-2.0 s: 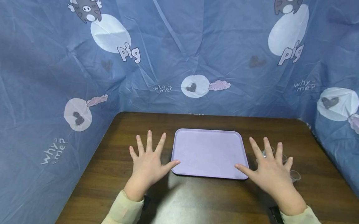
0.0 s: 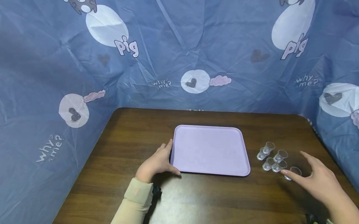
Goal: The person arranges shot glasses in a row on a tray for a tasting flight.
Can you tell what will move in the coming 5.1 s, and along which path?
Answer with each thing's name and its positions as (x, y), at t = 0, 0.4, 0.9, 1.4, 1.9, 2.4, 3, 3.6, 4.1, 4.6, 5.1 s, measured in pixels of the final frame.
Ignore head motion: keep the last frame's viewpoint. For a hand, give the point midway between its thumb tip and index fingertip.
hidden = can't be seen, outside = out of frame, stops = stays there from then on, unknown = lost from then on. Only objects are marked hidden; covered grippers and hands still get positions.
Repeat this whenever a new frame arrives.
clear shot glass: (292, 174) (292, 174) (292, 174) (292, 174) (299, 174) (295, 162) (265, 153) (231, 147) (203, 141) (184, 140) (182, 141)
right hand: (286, 158) (291, 165) (285, 168) (284, 171) (292, 169) (286, 160) (257, 152) (224, 147) (199, 142) (182, 140) (179, 141)

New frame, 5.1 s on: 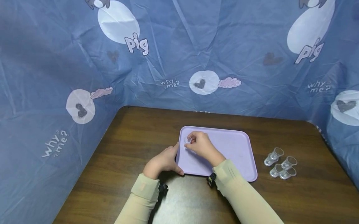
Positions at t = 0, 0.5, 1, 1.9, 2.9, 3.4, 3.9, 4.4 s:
right hand: (185, 142) (185, 140) (196, 136) (232, 132) (276, 144) (292, 153) (289, 161) (283, 161)

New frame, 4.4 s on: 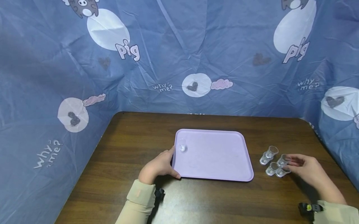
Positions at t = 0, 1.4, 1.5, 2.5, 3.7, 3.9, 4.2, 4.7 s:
clear shot glass: (283, 161) (294, 155) (294, 153) (265, 142) (218, 143) (211, 145) (200, 145) (194, 145)
right hand: (277, 159) (286, 154) (286, 153) (258, 141) (213, 144) (207, 145) (197, 145) (192, 146)

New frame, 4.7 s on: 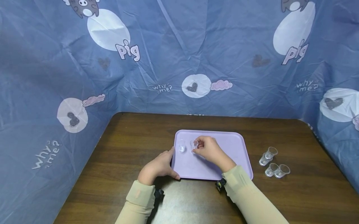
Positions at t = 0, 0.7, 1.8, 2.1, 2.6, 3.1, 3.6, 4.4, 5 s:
right hand: (191, 147) (190, 147) (204, 142) (210, 141) (222, 141) (236, 141) (251, 144) (271, 151) (280, 161)

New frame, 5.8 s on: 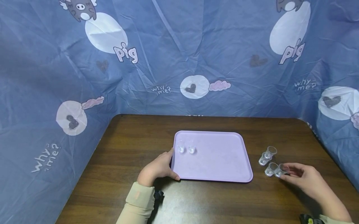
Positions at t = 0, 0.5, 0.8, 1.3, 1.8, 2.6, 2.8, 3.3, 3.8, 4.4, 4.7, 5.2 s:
clear shot glass: (281, 170) (281, 170) (281, 171) (286, 170) (289, 164) (277, 155) (271, 152) (253, 149) (239, 146) (222, 147) (216, 148) (207, 148)
right hand: (273, 168) (272, 169) (272, 169) (277, 168) (280, 162) (269, 154) (262, 152) (245, 149) (232, 146) (217, 147) (211, 148) (203, 147)

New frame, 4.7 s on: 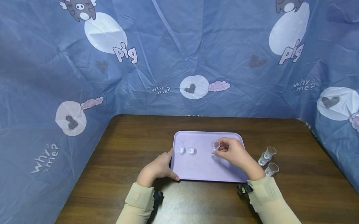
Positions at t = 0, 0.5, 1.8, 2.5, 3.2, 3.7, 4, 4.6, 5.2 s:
clear shot glass: (215, 148) (207, 148) (201, 148) stops
right hand: (210, 148) (202, 148) (198, 149) (201, 148) (214, 145) (224, 144) (234, 145) (248, 147) (263, 153)

